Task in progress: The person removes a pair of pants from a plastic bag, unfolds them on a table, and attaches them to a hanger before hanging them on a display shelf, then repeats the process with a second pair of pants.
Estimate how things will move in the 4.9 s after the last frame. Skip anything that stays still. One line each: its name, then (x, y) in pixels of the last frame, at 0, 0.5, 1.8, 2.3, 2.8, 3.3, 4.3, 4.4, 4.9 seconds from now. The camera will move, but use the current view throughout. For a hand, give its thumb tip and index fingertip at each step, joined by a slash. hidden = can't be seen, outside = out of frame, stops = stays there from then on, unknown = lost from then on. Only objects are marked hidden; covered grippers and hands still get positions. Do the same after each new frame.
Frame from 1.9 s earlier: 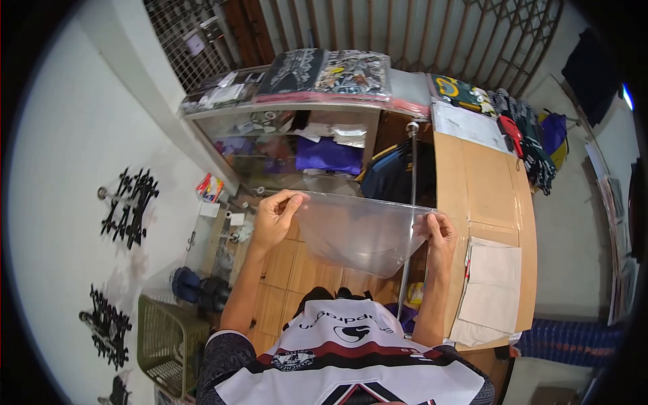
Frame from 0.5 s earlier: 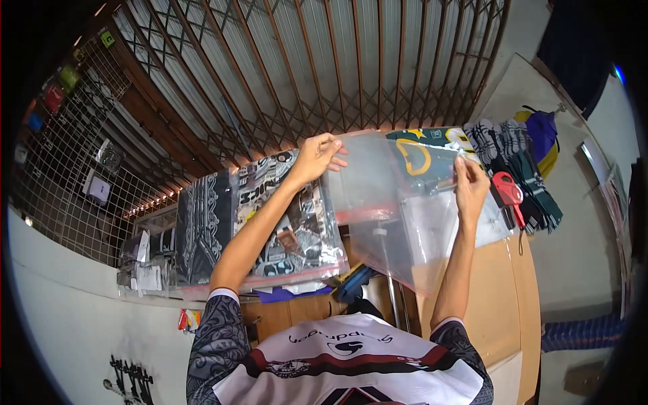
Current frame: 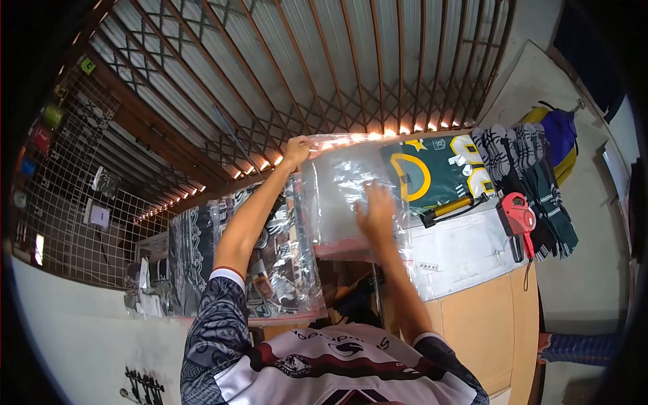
beige short pants with red tags: (501, 398) (501, 398) (501, 398) (501, 398) (501, 398) (501, 398) outside outside outside
left hand: (314, 139)/(316, 144) (303, 146)/(299, 146) (343, 272)/(354, 238) (329, 357)/(345, 328) (294, 396)/(300, 378) outside outside outside outside
right hand: (359, 205)/(367, 185) (334, 237)/(335, 219) (365, 243)/(378, 227) (348, 327)/(356, 320) (354, 389)/(360, 385) outside outside outside outside

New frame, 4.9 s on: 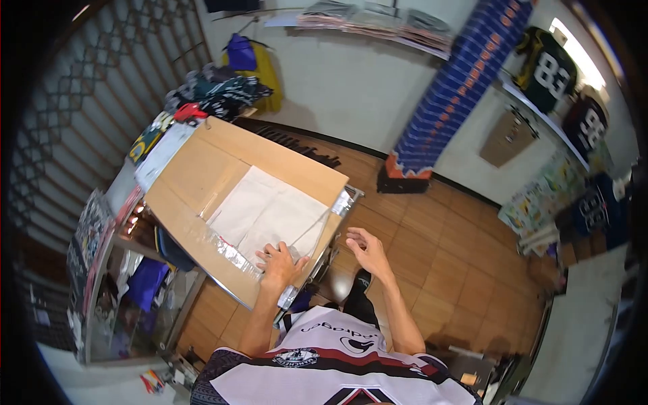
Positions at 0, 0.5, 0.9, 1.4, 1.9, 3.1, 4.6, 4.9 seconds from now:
beige short pants with red tags: (268, 220) (264, 218) (262, 223) (251, 212) (245, 202) (252, 215) stops
left hand: (307, 259)/(280, 251) (309, 238)/(280, 242) (301, 232)/(268, 244) (249, 214)/(225, 223) (238, 197)/(215, 198) (301, 246)/(292, 241) outside outside
right hand: (349, 240)/(350, 229) (301, 187)/(294, 179) (265, 201)/(254, 191) (271, 212)/(265, 191) (268, 228)/(261, 204) (334, 183)/(333, 177) (287, 403)/outside outside

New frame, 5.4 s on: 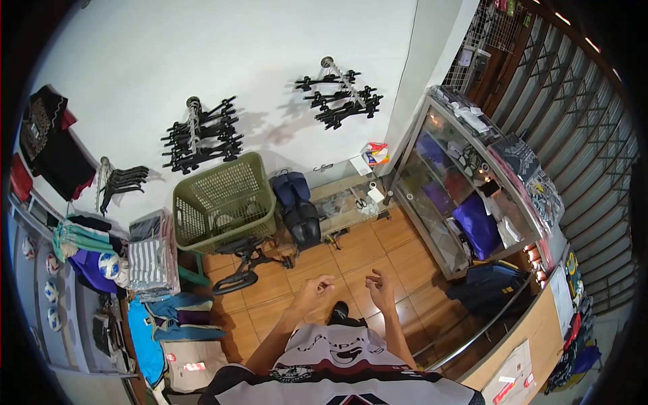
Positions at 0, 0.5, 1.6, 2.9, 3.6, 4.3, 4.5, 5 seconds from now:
black clip hanger: (350, 114) (350, 114) (349, 109) outside outside outside (503, 404) (531, 367)
left hand: (333, 286)/(332, 278) (344, 200)/(345, 194) (327, 113)/(328, 113) (393, 395)/(394, 395) outside (492, 390)/(489, 386) (503, 377)/(499, 373) (526, 354)/(528, 341)
right hand: (368, 281)/(374, 270) (383, 218)/(381, 217) (363, 112)/(359, 111) outside outside outside outside (534, 391)/(534, 392)

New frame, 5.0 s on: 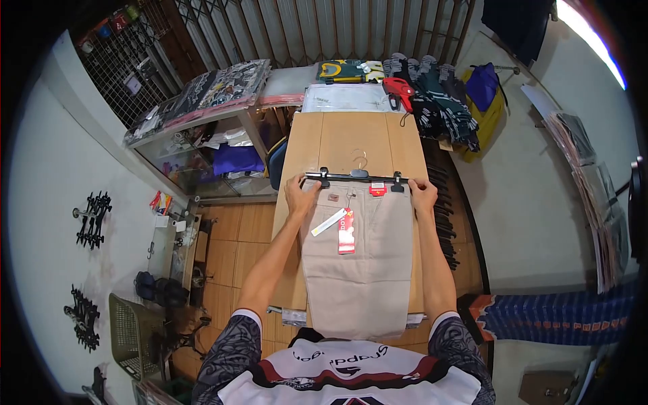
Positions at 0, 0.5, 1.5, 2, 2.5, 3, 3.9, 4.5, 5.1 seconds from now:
left hand: (319, 183)/(304, 176) (318, 177)/(302, 168) (317, 181)/(307, 176) (312, 173)/(307, 175) (309, 175)/(303, 174) (309, 179)/(305, 175) (403, 154)/(391, 160) (405, 138)/(389, 156) (403, 139)/(389, 153)
right hand: (411, 181)/(414, 182) (407, 174)/(412, 175) (321, 171)/(324, 159) (323, 149)/(326, 150) (322, 162)/(323, 161) (393, 178)/(409, 166) (398, 189)/(403, 181) (401, 180)/(404, 185) (404, 181)/(405, 182)

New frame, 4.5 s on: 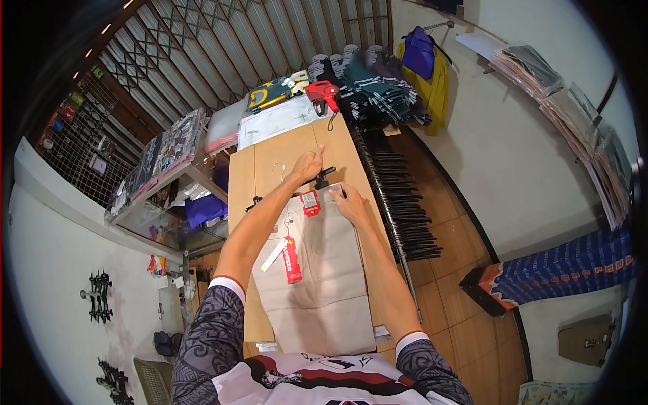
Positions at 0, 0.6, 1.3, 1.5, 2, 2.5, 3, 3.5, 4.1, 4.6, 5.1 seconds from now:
beige short pants with red tags: (316, 271) (316, 272) (314, 274) (312, 278) (300, 314) (337, 388) outside outside outside (561, 393) (582, 364)
black clip hanger: (290, 188) (289, 190) (289, 193) (288, 190) (277, 248) (345, 404) outside hidden hidden hidden hidden
left hand: (324, 145)/(318, 169) (320, 148)/(314, 166) (286, 194)/(276, 186) (250, 214)/(244, 213) (224, 276)/(229, 278) (265, 393)/(269, 386) outside outside unknown
right hand: (330, 191)/(337, 194) (332, 191)/(336, 191) (330, 195)/(336, 185) (335, 194)/(337, 187) (354, 264)/(356, 248) outside outside unknown

